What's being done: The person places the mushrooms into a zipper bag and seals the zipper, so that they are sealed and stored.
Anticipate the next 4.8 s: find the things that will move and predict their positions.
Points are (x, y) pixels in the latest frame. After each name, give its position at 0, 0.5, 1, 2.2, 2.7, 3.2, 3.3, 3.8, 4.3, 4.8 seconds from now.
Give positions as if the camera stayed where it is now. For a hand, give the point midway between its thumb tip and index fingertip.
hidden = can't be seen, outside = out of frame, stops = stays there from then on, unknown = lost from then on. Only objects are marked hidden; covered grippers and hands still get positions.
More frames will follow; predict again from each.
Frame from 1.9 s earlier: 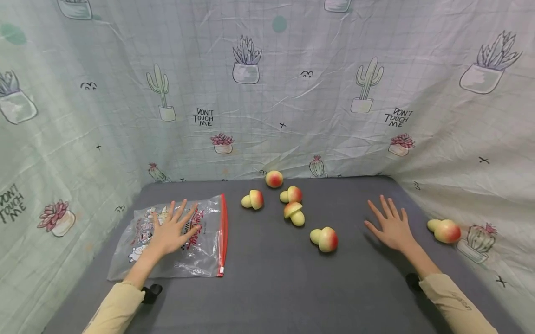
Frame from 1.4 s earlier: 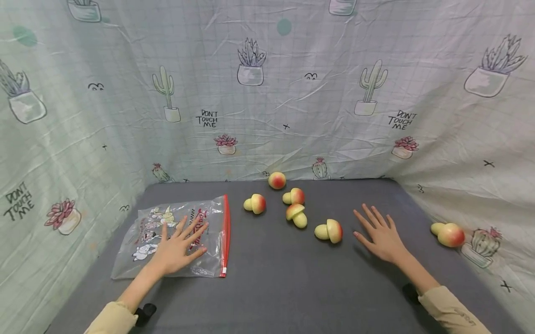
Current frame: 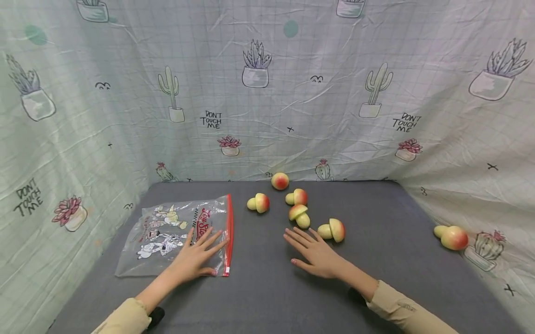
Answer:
right hand: (286, 250) (266, 250) (253, 252) unknown

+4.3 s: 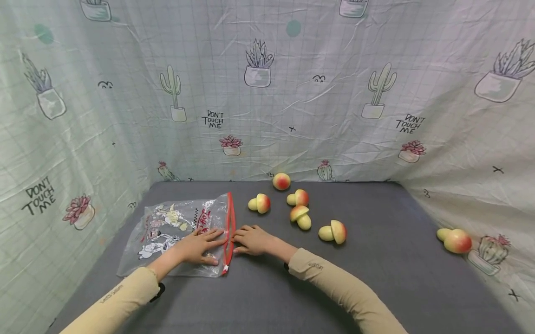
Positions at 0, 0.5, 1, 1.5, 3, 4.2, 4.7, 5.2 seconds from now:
left hand: (220, 252) (214, 256) (221, 244) (223, 241) (213, 247) (204, 249) stops

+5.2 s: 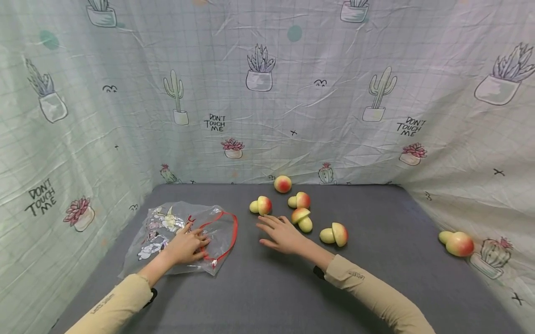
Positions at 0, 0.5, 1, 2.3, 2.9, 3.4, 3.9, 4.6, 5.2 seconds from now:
left hand: (206, 249) (206, 249) (207, 248) (207, 250) (208, 252) (208, 260) (219, 271) stops
right hand: (256, 234) (278, 238) (300, 239) (325, 240) (325, 239) (325, 239) (325, 239) (327, 239) (322, 237)

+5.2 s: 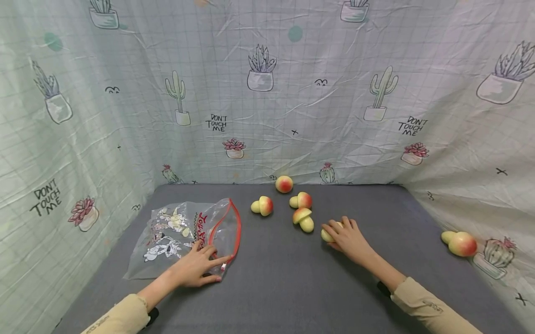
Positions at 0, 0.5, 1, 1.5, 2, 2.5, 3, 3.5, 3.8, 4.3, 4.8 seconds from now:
yellow and red toy mushroom: (334, 234) (324, 233) (314, 236) (300, 239) (285, 239) (273, 237) (266, 238) (258, 236) (246, 237) (236, 234) (232, 230)
right hand: (323, 236) (314, 237) (305, 239) (290, 242) (277, 243) (271, 242) (263, 240) (257, 238) (246, 238) (236, 234) (232, 230)

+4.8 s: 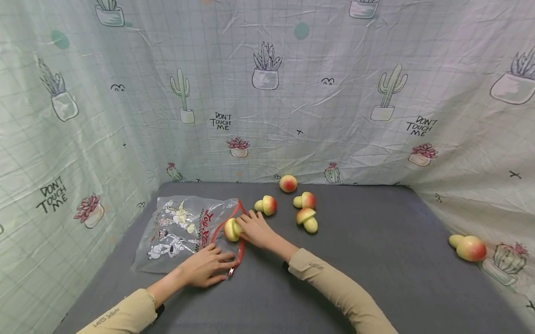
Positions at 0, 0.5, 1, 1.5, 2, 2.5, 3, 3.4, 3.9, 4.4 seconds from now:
yellow and red toy mushroom: (235, 229) (234, 228) (237, 229) (231, 226) (228, 224) (225, 223) (222, 223) (224, 223) (220, 222) (216, 220)
left hand: (231, 272) (231, 272) (232, 272) (232, 271) (230, 268) (224, 255) (224, 263) (221, 268) (225, 270) (224, 271)
right hand: (235, 229) (235, 234) (243, 240) (236, 236) (232, 239) (230, 240) stops

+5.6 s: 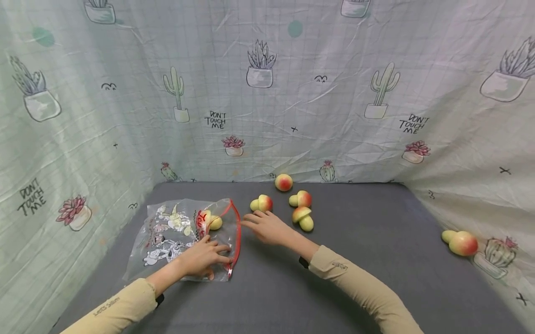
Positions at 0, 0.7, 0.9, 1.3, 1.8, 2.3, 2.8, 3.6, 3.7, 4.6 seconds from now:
right hand: (244, 228) (290, 235) (297, 232) (300, 229) (303, 228) (301, 226) (301, 224) stops

